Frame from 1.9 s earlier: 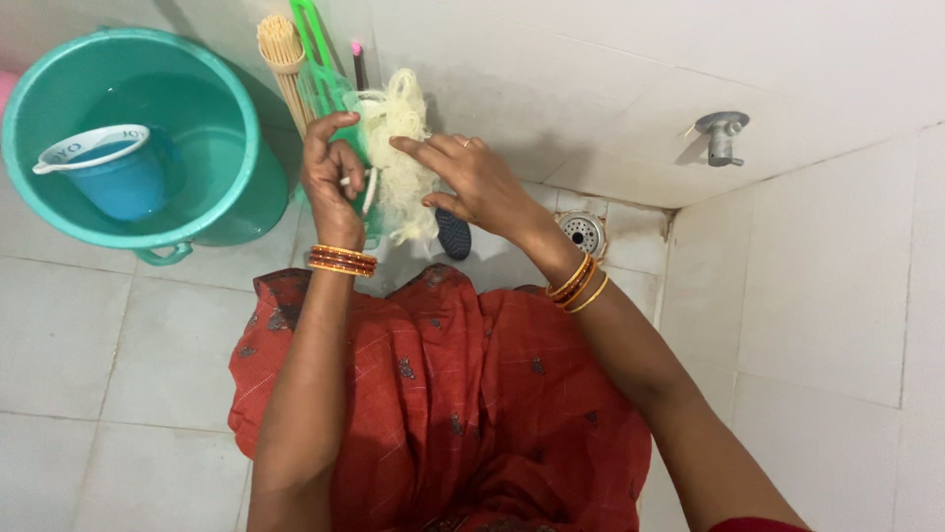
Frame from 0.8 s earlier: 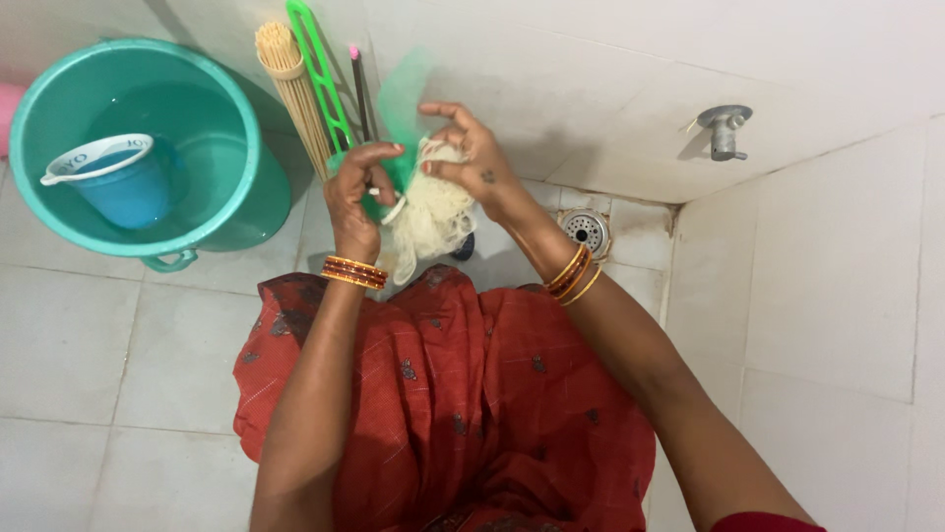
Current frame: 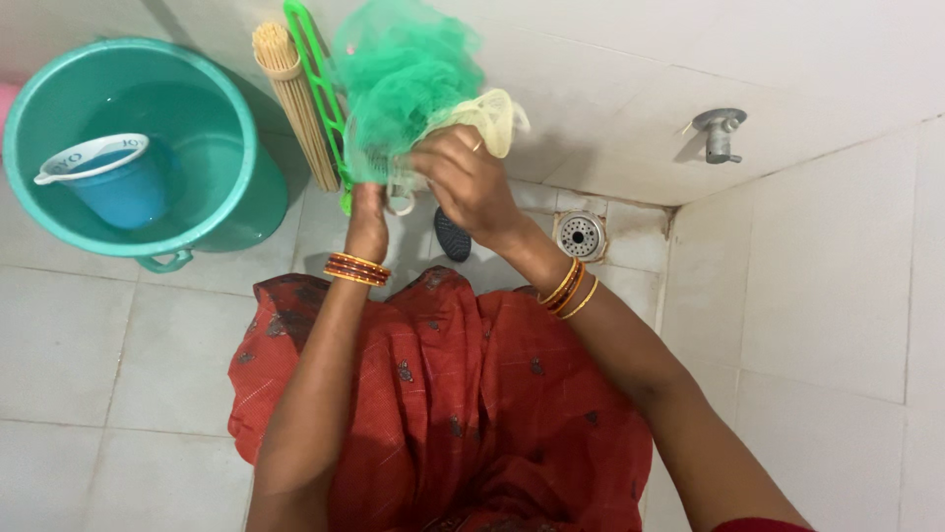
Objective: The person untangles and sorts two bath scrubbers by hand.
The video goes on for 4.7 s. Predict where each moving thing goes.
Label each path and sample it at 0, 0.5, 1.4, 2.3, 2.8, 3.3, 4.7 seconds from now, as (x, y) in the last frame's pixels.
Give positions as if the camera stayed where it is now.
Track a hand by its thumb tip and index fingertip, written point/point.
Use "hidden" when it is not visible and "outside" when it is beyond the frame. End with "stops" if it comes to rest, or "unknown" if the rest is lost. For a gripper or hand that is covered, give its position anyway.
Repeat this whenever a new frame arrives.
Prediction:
green and cream mesh bath scrubber bunch: (418, 106) (410, 108) (421, 152) (422, 165) (425, 155) (437, 163) (463, 154)
left hand: (364, 173)/(375, 144) (361, 174)/(358, 127) (357, 152)/(360, 124) (337, 148)/(349, 117) (352, 150)/(356, 118) (364, 162)/(381, 123) (389, 159)/(397, 121)
right hand: (420, 168)/(402, 160) (407, 204)/(436, 118) (447, 126)/(458, 101) (548, 70)/(545, 69) (528, 90)/(534, 68) (551, 81)/(551, 73) (471, 125)/(469, 119)

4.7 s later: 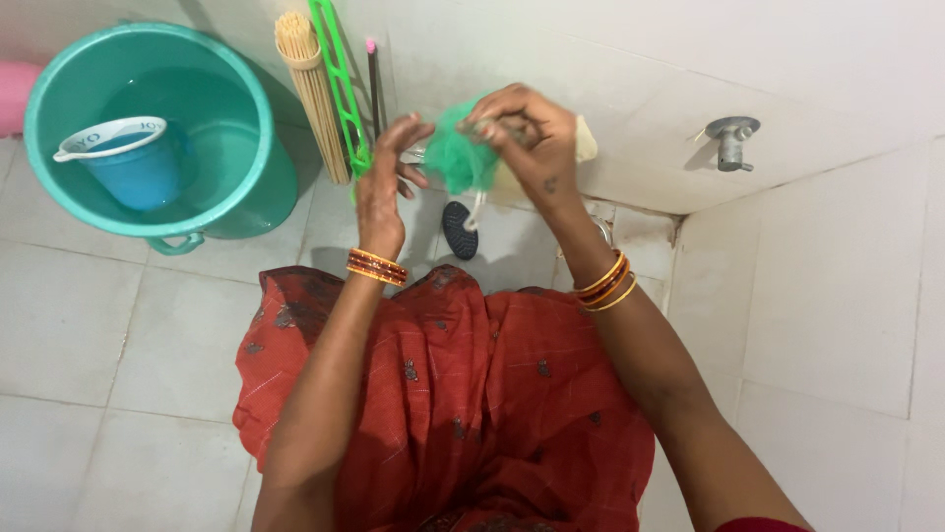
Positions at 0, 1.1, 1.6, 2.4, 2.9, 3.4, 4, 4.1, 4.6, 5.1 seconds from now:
green and cream mesh bath scrubber bunch: (475, 151) (343, 147) (370, 168) (375, 161) (378, 153) (375, 157) (413, 179) (409, 177) (418, 169) (439, 177)
left hand: (399, 154)/(408, 116) (223, 150)/(190, 108) (250, 147)/(214, 98) (252, 147)/(218, 100) (249, 144)/(217, 100) (258, 138)/(241, 95) (350, 128)/(327, 80) (353, 128)/(325, 80) (331, 145)/(349, 77) (338, 146)/(368, 85)
right hand: (484, 121)/(482, 116) (404, 217)/(400, 216) (410, 172)/(411, 162) (445, 142)/(432, 107) (467, 117)/(450, 99) (437, 150)/(430, 146) (435, 145)/(432, 155) (433, 151)/(422, 147) (419, 178)/(422, 115) (436, 171)/(433, 164)

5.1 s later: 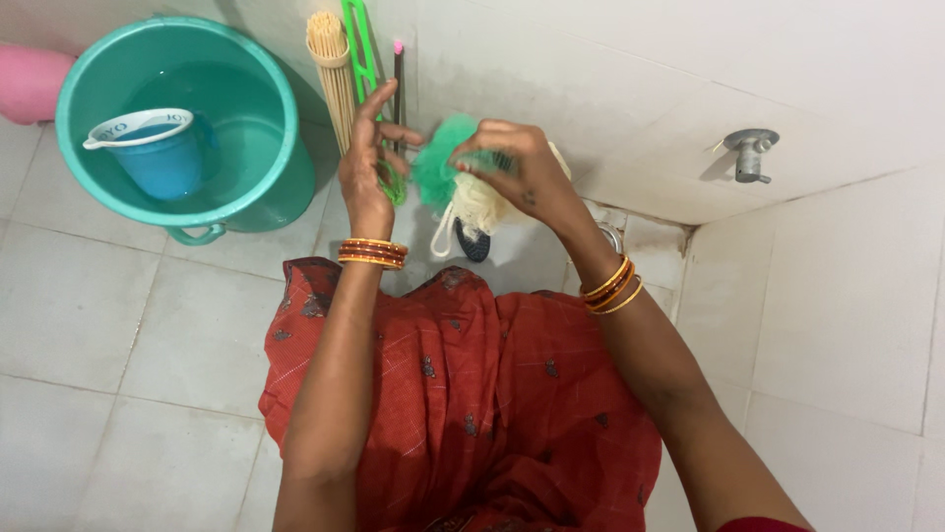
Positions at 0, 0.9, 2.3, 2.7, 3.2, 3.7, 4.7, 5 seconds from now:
green and cream mesh bath scrubber bunch: (461, 177) (445, 231) (451, 217) (442, 205) (472, 221) (411, 203) (474, 204) (458, 196)
left hand: (367, 142)/(394, 84) (398, 143)/(415, 103) (385, 162)/(401, 82) (383, 132)/(390, 88) (439, 151)/(459, 124) (422, 143)/(433, 145) (430, 148)/(475, 92) (388, 148)/(431, 77)
right hand: (458, 171)/(455, 164) (446, 201)/(429, 186) (454, 154)/(453, 157) (459, 192)/(464, 165) (490, 160)/(498, 142) (425, 204)/(425, 167) (505, 116)/(509, 134) (482, 126)/(481, 119)

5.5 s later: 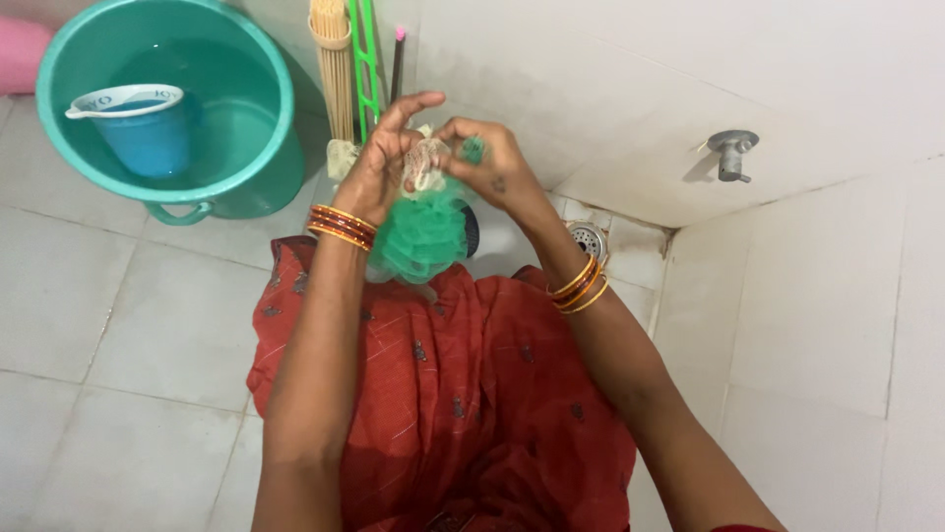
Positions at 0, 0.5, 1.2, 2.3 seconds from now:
left hand: (374, 135)/(436, 98) (386, 127)/(407, 96) (377, 137)/(423, 83) (353, 132)/(391, 145)
right hand: (431, 162)/(432, 145) (435, 156)/(441, 138) (434, 168)/(423, 153) (421, 138)/(421, 116)

